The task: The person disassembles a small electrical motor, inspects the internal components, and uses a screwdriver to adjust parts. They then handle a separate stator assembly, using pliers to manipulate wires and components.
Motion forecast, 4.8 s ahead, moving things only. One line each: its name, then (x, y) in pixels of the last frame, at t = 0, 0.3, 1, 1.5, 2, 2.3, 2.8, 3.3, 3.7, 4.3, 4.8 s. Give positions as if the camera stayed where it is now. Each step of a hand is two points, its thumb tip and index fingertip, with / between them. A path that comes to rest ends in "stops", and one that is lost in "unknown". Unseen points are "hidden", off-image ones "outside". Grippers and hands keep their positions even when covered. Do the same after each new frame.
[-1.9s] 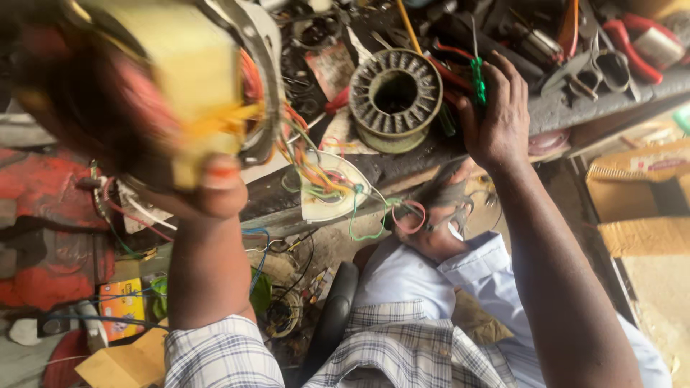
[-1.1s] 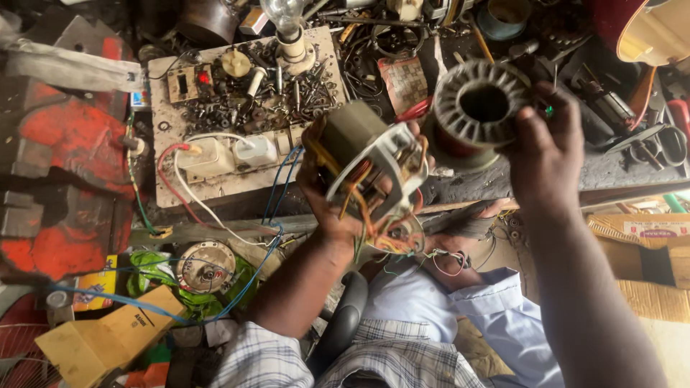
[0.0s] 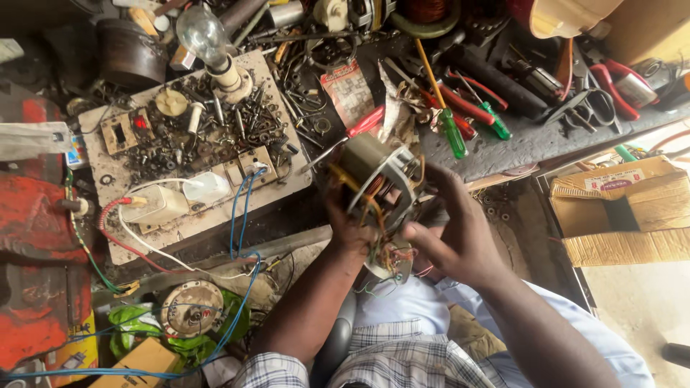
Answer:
small electric motor with dangling wires: (374, 181) (399, 158) (399, 147) stops
left hand: (331, 175)/(361, 153) (363, 161)/(389, 147) (381, 142)/(379, 114) (371, 111)/(357, 103) (395, 166)/(408, 118) (397, 172)/(414, 117) (397, 171)/(404, 123) (396, 169)/(406, 123) (387, 166)/(410, 118) (383, 158)/(413, 118) (383, 159)/(410, 119)
right hand: (402, 231)/(426, 163) (415, 186)/(444, 145) (397, 181)/(443, 141) (389, 186)/(428, 145) (382, 188)/(419, 140) stops

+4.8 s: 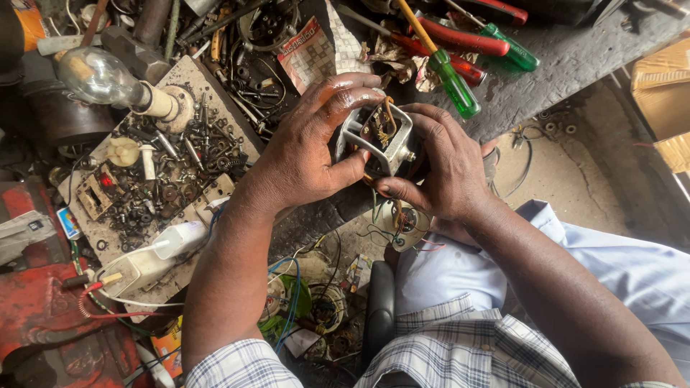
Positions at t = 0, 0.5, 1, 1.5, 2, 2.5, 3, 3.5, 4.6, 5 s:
red-handled flat screwdriver: (409, 43) (409, 43) (409, 43) (409, 43) (416, 55) (558, 113) (464, 207) (433, 205) (436, 197) (421, 202)
left hand: (362, 155)/(378, 97) (375, 167)/(375, 90) (398, 182)/(368, 85) (399, 180)/(367, 87) (400, 179)/(369, 85) (410, 176)/(365, 87) (411, 169)/(367, 87) stops
right hand: (379, 189)/(409, 114) (436, 136)/(470, 96) (481, 64)/(492, 39) (485, 63)/(485, 46) (465, 92)/(462, 49) (606, 167)/(615, 163) (519, 249)/(521, 217) (500, 248)/(500, 212) (510, 246)/(505, 206) (505, 250)/(492, 205)

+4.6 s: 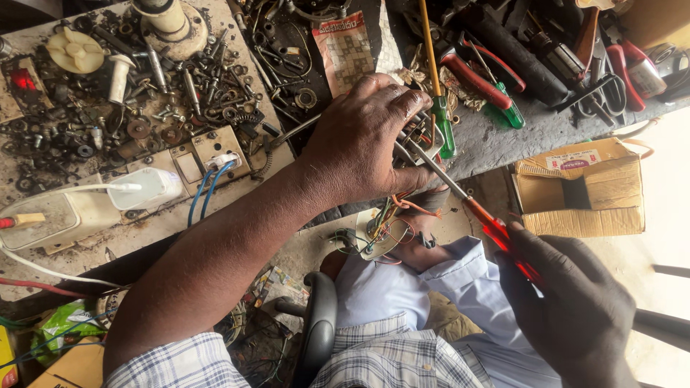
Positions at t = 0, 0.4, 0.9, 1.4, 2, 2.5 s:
right hand: (505, 262)/(514, 226) (509, 263)/(516, 221) (511, 257)/(519, 216) (507, 241)/(517, 217) (519, 246)/(539, 210) (586, 247)/(587, 219)

